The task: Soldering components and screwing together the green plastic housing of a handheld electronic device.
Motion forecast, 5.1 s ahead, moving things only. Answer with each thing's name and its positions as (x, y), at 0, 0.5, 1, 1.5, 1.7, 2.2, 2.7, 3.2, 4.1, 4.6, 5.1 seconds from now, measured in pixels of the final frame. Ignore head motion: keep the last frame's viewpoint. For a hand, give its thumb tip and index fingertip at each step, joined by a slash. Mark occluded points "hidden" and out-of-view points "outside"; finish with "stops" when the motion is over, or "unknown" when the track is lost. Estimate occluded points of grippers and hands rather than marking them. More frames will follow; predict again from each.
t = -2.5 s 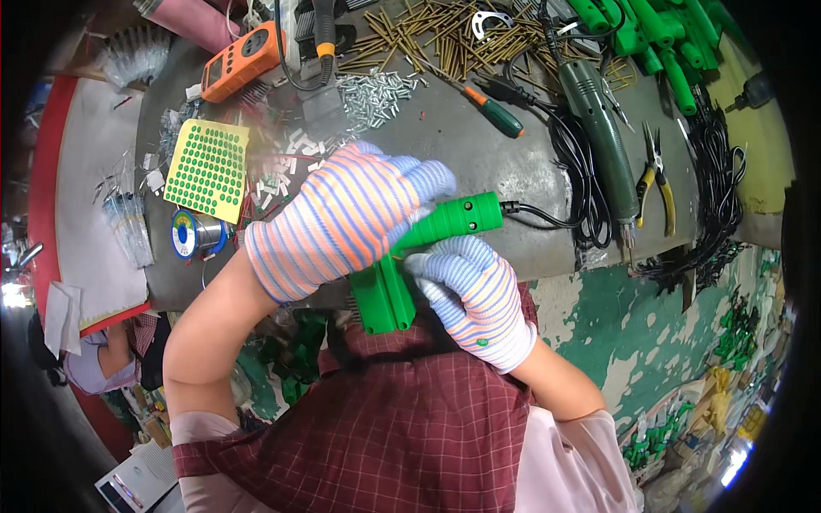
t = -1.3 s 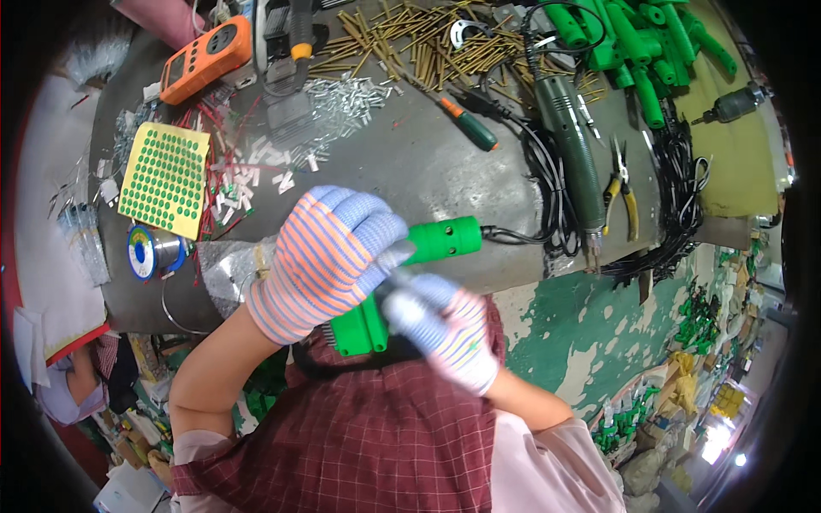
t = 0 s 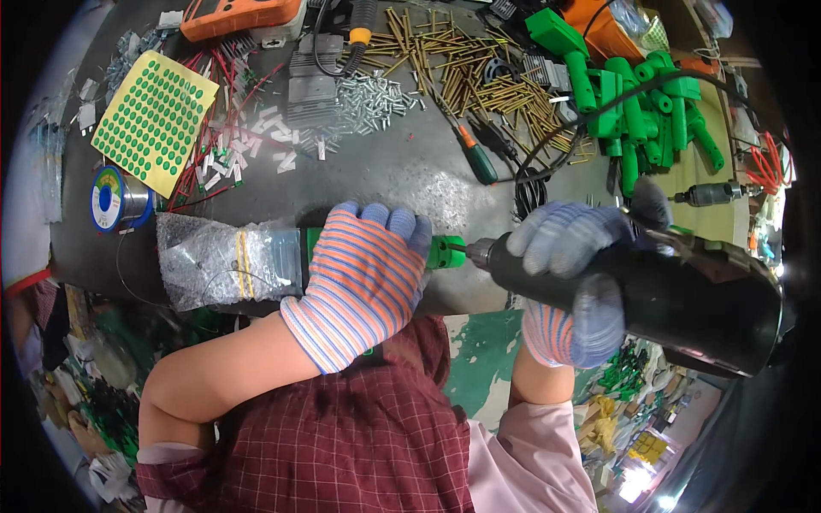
green handheld device with cord and wrapped plate: (312, 250) (320, 252) (324, 252) (323, 248) (417, 264) (363, 260) (359, 256) (361, 206) (348, 211) (356, 211) (354, 220)
dark green electric screwdriver: (629, 289) (599, 258) (600, 319) (579, 353) (561, 441) (131, 227) (438, 240) outside (561, 193) (548, 207) (547, 195)
left hand: (417, 274)/(414, 225) (417, 274)/(423, 226) (417, 264)/(418, 230) (420, 277)/(425, 226) (406, 287)/(420, 233) (345, 338)/(360, 320) (344, 333)/(351, 320) (334, 279)/(372, 244) (313, 213)/(325, 165) (293, 239)/(311, 169) (295, 248)/(308, 178)
right hand: (591, 311)/(584, 260) (521, 258)/(530, 197) (535, 314)/(565, 234) (539, 333)/(556, 276) (539, 389)/(544, 312) (326, 316)/(369, 182) (444, 282)/(410, 260) (628, 400)/(537, 373) (568, 198)/(594, 180) (578, 211)/(594, 199) (582, 259)/(592, 258)

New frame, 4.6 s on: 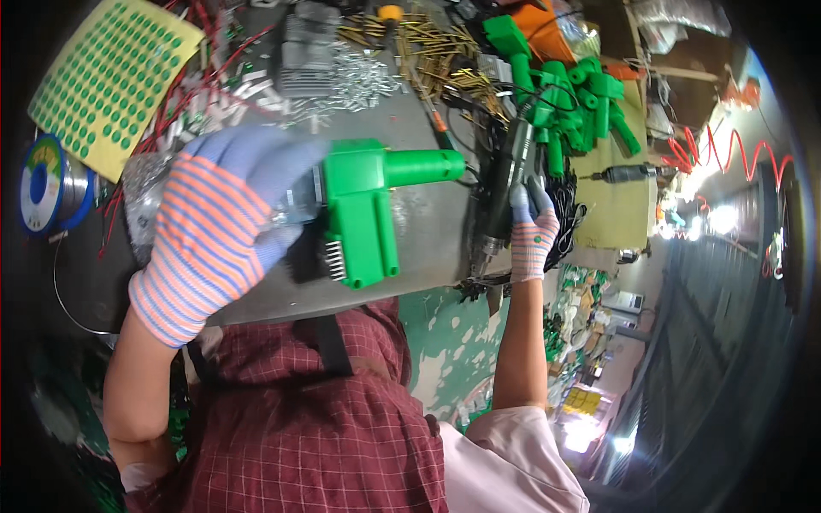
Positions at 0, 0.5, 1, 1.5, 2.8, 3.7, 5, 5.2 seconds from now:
green handheld device with cord and wrapped plate: (359, 190) (355, 199) (358, 196) (351, 206) (374, 185) (342, 217) (347, 233) (358, 207)
dark green electric screwdriver: (507, 186) (508, 176) (508, 176) (508, 176) (508, 176) (507, 156) (532, 296) (569, 317)
yellow-handled pliers: hidden (524, 221) (456, 268) (579, 240) (418, 262) (557, 234) stops
left hand: (275, 227)/(315, 143) (279, 237)/(311, 153) (294, 226)/(313, 135) (293, 204)/(289, 159) (302, 209)/(304, 133) (312, 258)/(288, 169) (329, 315)/(337, 242) (313, 285)/(352, 212)
right hand: (518, 190)/(530, 179) (513, 232)/(521, 231) (457, 283)/(467, 232) (508, 236)/(543, 200) (461, 252)/(472, 223) (486, 174)/(525, 155) (595, 285)/(569, 230) (641, 331)/(637, 249)

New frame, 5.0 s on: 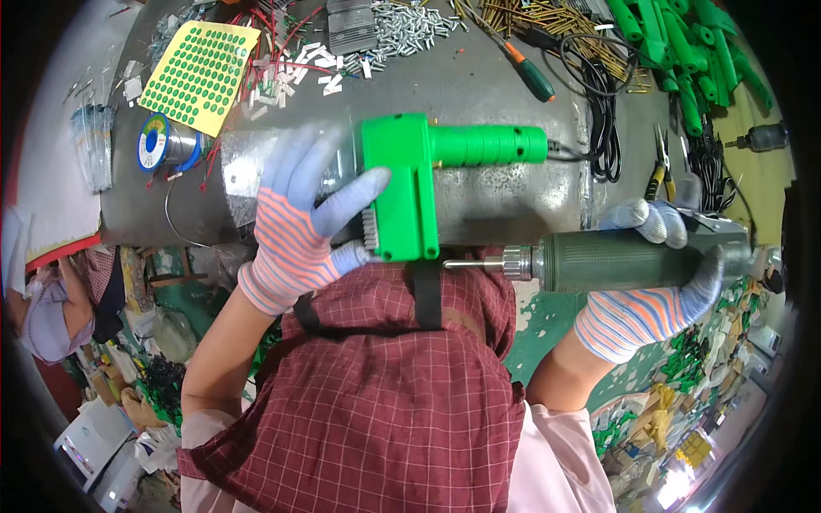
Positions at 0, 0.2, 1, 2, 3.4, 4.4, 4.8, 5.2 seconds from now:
green handheld device with cord and wrapped plate: (400, 164) (418, 137) (452, 132) (466, 125) (404, 183) (398, 190) (399, 190) (417, 191)
dark green electric screwdriver: (622, 259) (638, 282) (301, 390) (125, 354) (611, 187) (604, 177) (599, 167) (578, 155)
left hand: (383, 249)/(384, 171) (378, 220)/(398, 141) (373, 164)/(377, 83) (385, 156)/(384, 84) (369, 215)/(353, 133) (367, 218)/(349, 139) (369, 213)/(349, 138) (380, 208)/(356, 140)
right hand: (720, 263)/(684, 172) (764, 351)/(760, 171) (585, 433)/(553, 96) (333, 488)/(181, 242) (683, 178)/(655, 151) (685, 192)/(657, 143) (680, 176)/(651, 149) (671, 170)/(655, 159)

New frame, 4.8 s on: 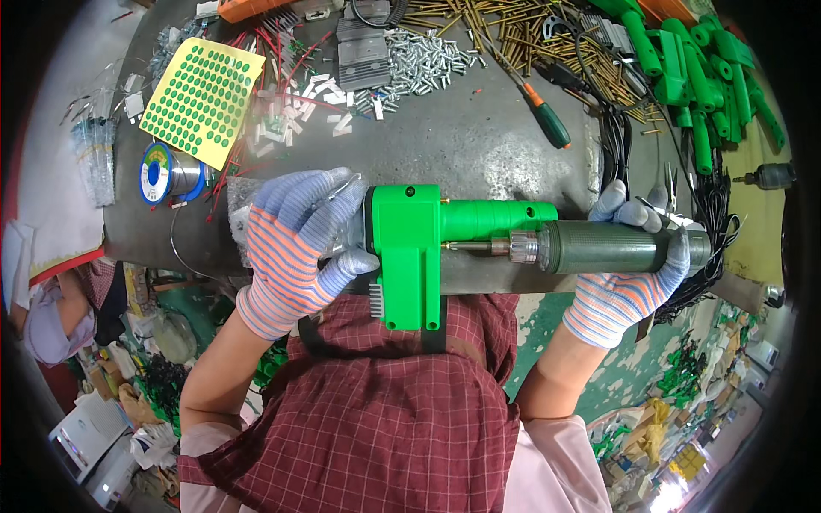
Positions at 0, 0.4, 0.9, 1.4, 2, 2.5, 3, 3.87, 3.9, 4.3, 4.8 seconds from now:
green handheld device with cord and wrapped plate: (408, 231) (411, 229) (408, 231) (403, 232) (402, 230) (405, 227) (403, 226) (392, 242) stops
dark green electric screwdriver: (609, 248) (591, 236) (583, 250) (627, 231) (605, 187) (586, 176) (585, 178) (676, 191) (691, 219) stops
yellow sheet of green stickers: (203, 99) (203, 99) (203, 99) (203, 99) (203, 99) (203, 99) (203, 99) (255, 87) (254, 88) (225, 75) (330, 26)
left hand: (379, 262)/(360, 185) (389, 258)/(367, 187) (396, 258)/(367, 185) (355, 268)/(330, 233) (376, 262)/(361, 187) (381, 266)/(366, 190) (387, 262)/(369, 180) (172, 106)/(164, 108) (173, 105)/(164, 108) (153, 104)/(151, 110) (222, 122)/(217, 75)
right hand: (687, 235)/(662, 205) (679, 231)/(664, 218) (675, 243)/(668, 220) (699, 222)/(685, 192) (681, 194)/(661, 167) (666, 180)/(654, 170) (665, 166)/(651, 163) (639, 172)/(663, 147) (620, 161)/(645, 132) (443, 193)/(445, 136) (244, 109)/(237, 30)

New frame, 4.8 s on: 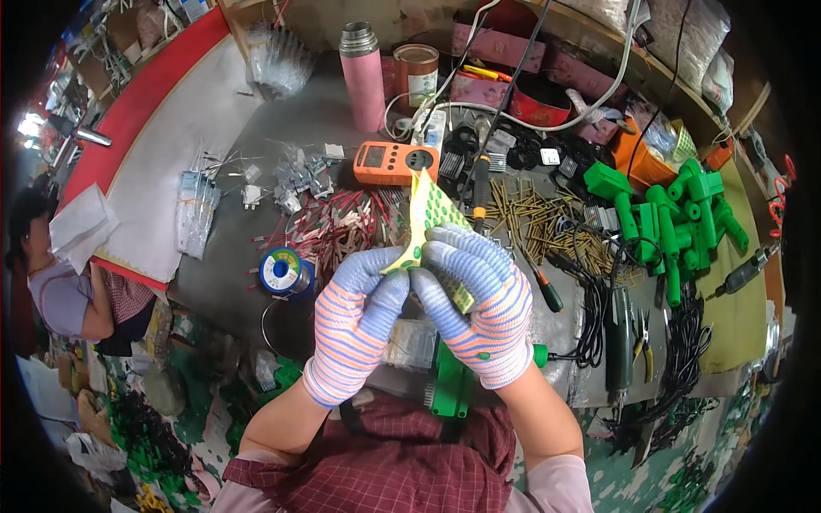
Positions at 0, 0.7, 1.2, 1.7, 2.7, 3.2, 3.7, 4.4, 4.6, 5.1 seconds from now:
green handheld device with cord and wrapped plate: (452, 369) (452, 369) (460, 359) (462, 352) (238, 437) (229, 431) (264, 407) hidden hidden hidden
dark green electric screwdriver: (618, 344) (618, 344) (618, 344) (620, 326) (620, 339) stops
yellow sheet of green stickers: (434, 224) (342, 213) (339, 240) stops
bubble-wrapped heating plate with two leads: hidden hidden hidden hidden hidden hidden hidden (200, 193) (183, 216) (417, 369)
left hand: (403, 284)/(400, 256) (286, 245)/(254, 219) (455, 342)/(448, 306) (575, 384)/(580, 338) (76, 399)/(72, 412) (179, 460)/(175, 444) (298, 452)/(298, 453) (213, 207)/(189, 198) (188, 209)/(162, 195) (414, 394)/(433, 365)
right hand: (419, 284)/(431, 250) (482, 361)/(492, 343) (467, 399)/(474, 381) (611, 355)/(634, 333) (551, 351)/(567, 330) (546, 343)/(553, 326) (535, 347)/(540, 333) (523, 365)/(527, 355) (511, 365)/(516, 355) (538, 298)/(538, 282)

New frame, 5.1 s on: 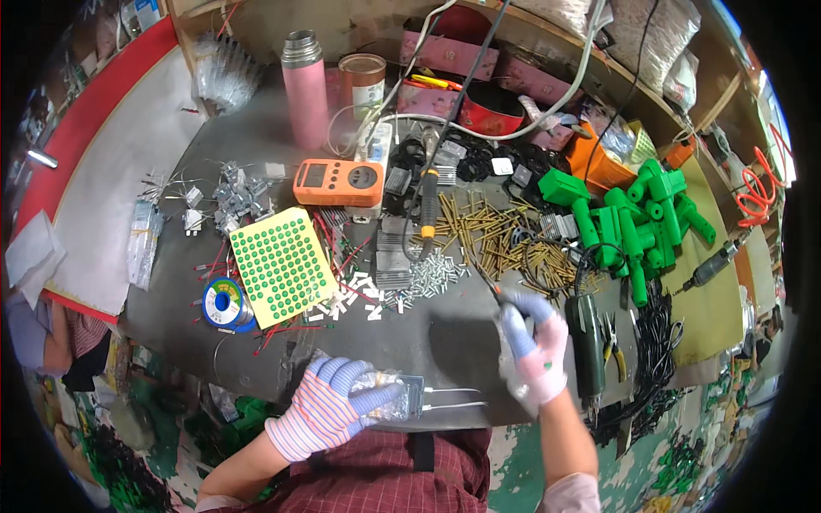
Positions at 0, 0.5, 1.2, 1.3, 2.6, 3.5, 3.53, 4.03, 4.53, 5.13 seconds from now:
bubble-wrapped heating plate with two leads: (378, 395) (363, 383) (352, 386) (359, 385) (378, 385) (372, 387) (373, 388) (392, 386) stops
black ring gasket: hidden hidden (512, 264) (496, 337) (423, 391) (410, 393) (411, 393) (417, 391) (426, 388) (426, 388)
green plastic housing half: hidden hidden hidden hidden hidden (654, 236) (657, 236) (518, 422) (322, 384) (355, 341)
green plastic housing half: hidden hidden hidden hidden hidden (662, 239) (664, 239) (538, 424) (542, 354) (582, 240)
left hand: (379, 422)/(395, 391) (468, 425)/(457, 413) (450, 406)/(449, 397) (453, 404)/(454, 392) (415, 417)/(427, 362) (410, 421)/(414, 369) (410, 420)/(415, 369) (462, 471)/(479, 378) (370, 432)/(349, 363) (333, 379)/(331, 341)
right hand: (502, 313)/(501, 296) (493, 175)/(490, 160) (532, 282)/(537, 260) (515, 350)/(521, 333) (427, 417)/(434, 397) (632, 240)/(650, 230) (629, 242)/(646, 232) (612, 326)/(577, 323) (494, 416)/(538, 306) (512, 266)/(516, 253)

